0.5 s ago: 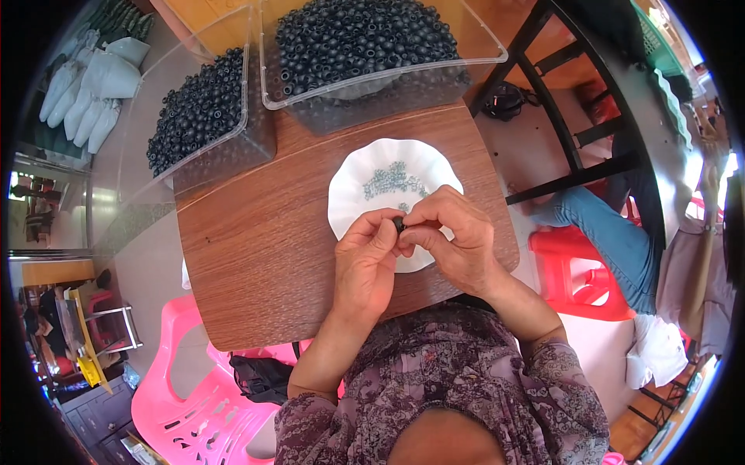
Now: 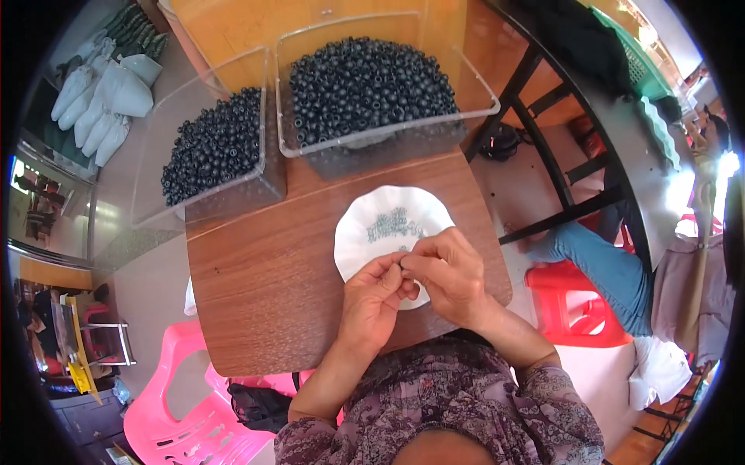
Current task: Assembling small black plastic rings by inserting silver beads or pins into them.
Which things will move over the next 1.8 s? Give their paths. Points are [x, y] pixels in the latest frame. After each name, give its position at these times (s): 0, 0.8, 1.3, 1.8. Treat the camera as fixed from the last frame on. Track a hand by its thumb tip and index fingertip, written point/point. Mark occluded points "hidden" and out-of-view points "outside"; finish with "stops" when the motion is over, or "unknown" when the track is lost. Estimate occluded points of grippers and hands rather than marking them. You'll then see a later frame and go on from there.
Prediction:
small black plastic ring: [402, 266] [397, 254] [400, 253] [395, 250]
right hand: [418, 276]/[407, 258] [412, 102]/[406, 94] [365, 96]/[352, 97] [360, 96]/[359, 88]

